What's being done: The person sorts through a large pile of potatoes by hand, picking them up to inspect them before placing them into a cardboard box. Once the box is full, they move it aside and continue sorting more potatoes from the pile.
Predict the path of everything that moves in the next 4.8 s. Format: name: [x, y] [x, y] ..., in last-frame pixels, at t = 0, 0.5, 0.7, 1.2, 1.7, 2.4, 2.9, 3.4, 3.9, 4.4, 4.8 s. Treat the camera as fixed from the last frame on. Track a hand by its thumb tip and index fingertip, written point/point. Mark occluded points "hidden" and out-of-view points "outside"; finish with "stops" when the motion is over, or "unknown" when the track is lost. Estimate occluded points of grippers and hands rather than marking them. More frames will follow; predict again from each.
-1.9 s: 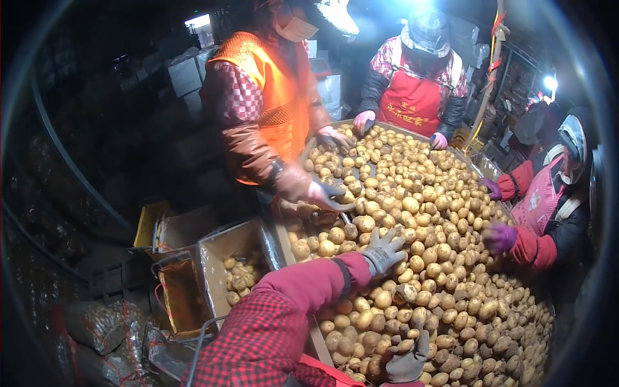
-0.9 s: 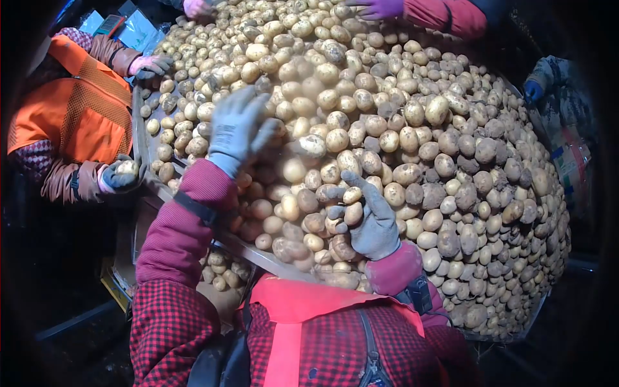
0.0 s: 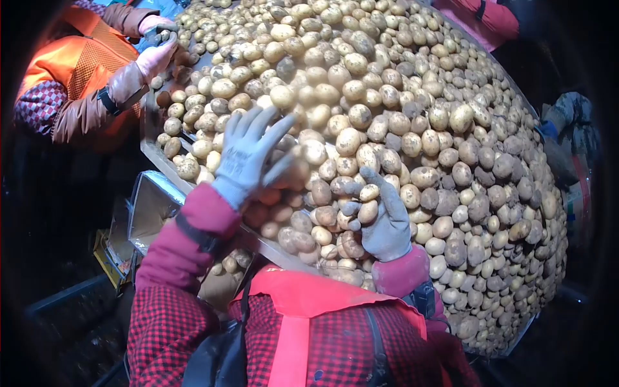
left hand: [286, 151]/[289, 116] [284, 156]/[291, 134] [239, 95]/[228, 73] [280, 80]/[292, 54] [285, 48]/[290, 29] [362, 101]/[347, 91] [306, 143]/[314, 132] [267, 114]/[276, 99] [309, 143]/[315, 126] [353, 102]/[356, 71] [343, 95]/[337, 91]
right hand: [379, 198]/[363, 171] [361, 205]/[364, 171] [361, 203]/[363, 172] [369, 199]/[361, 173] [383, 186]/[351, 181] [380, 186]/[355, 176] [369, 208]/[355, 176] [365, 213]/[360, 175] [361, 226]/[360, 175] [373, 203]/[360, 177] [386, 186]/[356, 179]

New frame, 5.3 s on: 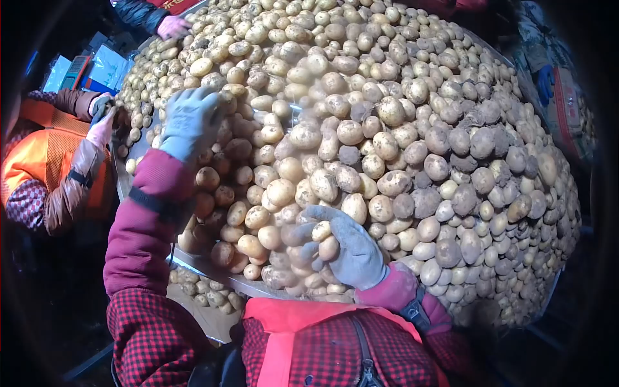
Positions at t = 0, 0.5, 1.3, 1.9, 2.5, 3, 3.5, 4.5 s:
handful of small potatoes: [326, 241] [326, 241] [335, 238] [341, 236] [341, 235] [335, 240] [353, 240] [428, 233]
left hand: [221, 111]/[225, 101] [295, 109]/[305, 102] [339, 251]/[361, 221] [402, 127]/[401, 108] [293, 149]/[298, 132] [356, 141]/[354, 115] [280, 173]/[282, 161] [338, 220]/[355, 186]
right hand: [332, 223]/[307, 213] [334, 219]/[302, 215] [351, 224]/[333, 202] [351, 229]/[324, 203] [329, 250]/[330, 207] [341, 242]/[317, 207] [383, 214]/[335, 199] [458, 219]/[430, 193]

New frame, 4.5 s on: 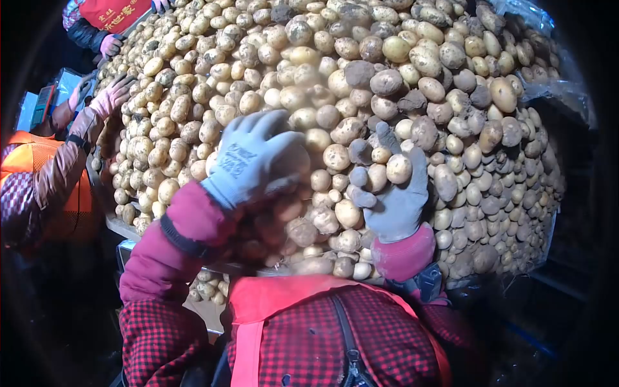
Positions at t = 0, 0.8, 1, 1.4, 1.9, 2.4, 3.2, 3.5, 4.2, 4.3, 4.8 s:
handful of small potatoes: [387, 168] [371, 163] [374, 162] [366, 161] [367, 162] [362, 161] [359, 167] [352, 171] [340, 210] [345, 212] [377, 206]
left hand: [291, 173]/[299, 135] [280, 154]/[287, 136] [256, 157]/[257, 144] [166, 150]/[160, 138] [308, 244]/[321, 229] [195, 165]/[191, 143] [286, 192]/[283, 182] [286, 199]/[285, 189] [302, 239]/[292, 206] [281, 213]/[269, 178] [286, 177]/[296, 147]
right hand: [417, 149]/[379, 127] [404, 144]/[363, 128] [406, 144]/[366, 130] [398, 143]/[359, 130] [398, 144]/[358, 129] [391, 143]/[348, 129] [390, 144]/[342, 134] [381, 147]/[335, 136] [369, 181]/[317, 178] [378, 182]/[327, 179] [412, 180]/[362, 170]

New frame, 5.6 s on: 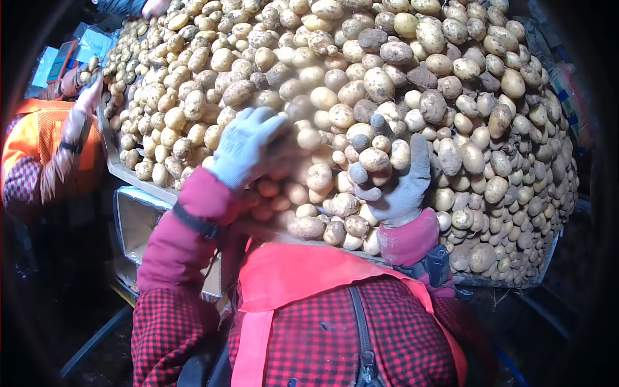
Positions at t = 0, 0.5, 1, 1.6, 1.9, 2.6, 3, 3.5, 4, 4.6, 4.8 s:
handful of small potatoes: [384, 159] [397, 160] [426, 163] [445, 177] [434, 174] [358, 178] [314, 199] [196, 259] [185, 312] [151, 291] [106, 288]
large muddy potato: hidden hidden hidden hidden hidden [218, 185] [207, 207] [165, 298] [193, 338] hidden hidden
left hand: [290, 144]/[291, 128] [250, 141]/[254, 120] [275, 161]/[281, 144] [375, 155]/[389, 137] [291, 164]/[309, 141] [195, 181]/[222, 162] [189, 214]/[196, 185] [157, 308]/[156, 291] [190, 348]/[186, 334] [247, 311]/[235, 309] [253, 314]/[243, 310]
right hand: [422, 138]/[374, 116] [435, 142]/[392, 119] [460, 150]/[428, 123] [476, 168]/[452, 137] [466, 160]/[438, 132] [397, 148]/[343, 135] [347, 160]/[289, 161] [184, 231]/[173, 243] [164, 295]/[171, 304] [136, 285]/[146, 289] [101, 281]/[110, 284]

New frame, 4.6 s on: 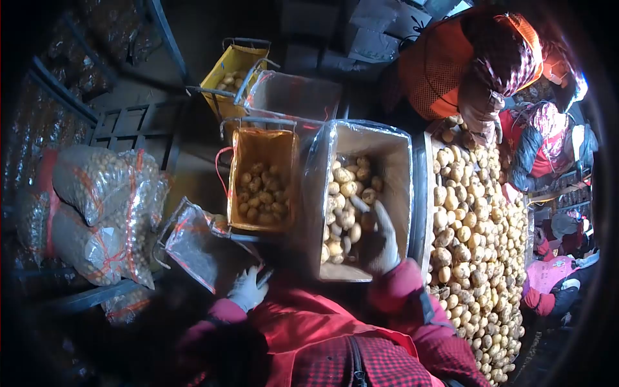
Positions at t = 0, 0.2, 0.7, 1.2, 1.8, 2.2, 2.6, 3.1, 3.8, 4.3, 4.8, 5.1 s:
handful of small potatoes: [366, 219] [344, 108] hidden hidden hidden hidden hidden hidden hidden hidden hidden hidden
pale potato: hidden hidden hidden hidden hidden hidden hidden hidden [455, 242] [451, 244] [279, 236] [218, 258]
left hand: [265, 285]/[254, 265] [259, 290]/[250, 272] [272, 285]/[255, 273] [383, 272]/[389, 257] [437, 291]/[455, 285] [445, 289]/[460, 290] [470, 281]/[476, 279] [370, 309]/[372, 302] [440, 258]/[456, 243] [452, 247]/[452, 236] [269, 234]/[274, 226] [205, 257]/[207, 250]
right hand: [379, 199]/[350, 195] [370, 115]/[347, 118] [421, 195]/[404, 186] [471, 275]/[462, 264] [431, 356]/[446, 354] [426, 344]/[448, 338] [458, 323]/[472, 321] [475, 295]/[481, 292] stops

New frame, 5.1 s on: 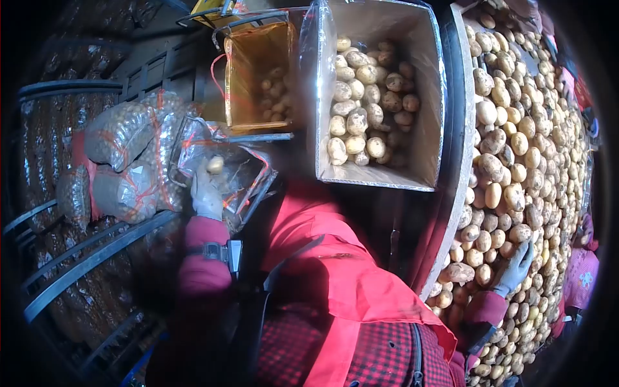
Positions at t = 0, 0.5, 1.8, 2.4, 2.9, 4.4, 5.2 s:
left hand: [200, 167]/[205, 160] [200, 152]/[204, 142] [465, 250]/[496, 243] [477, 245]/[502, 241] [512, 213]/[535, 204] [532, 181]/[549, 187] [546, 129]/[559, 123]
right hand: [525, 244]/[530, 238] [525, 245]/[530, 238] [478, 309]/[500, 306] [491, 300]/[506, 297] [488, 266]/[502, 256] [490, 258]/[502, 251] [493, 259]/[503, 252]

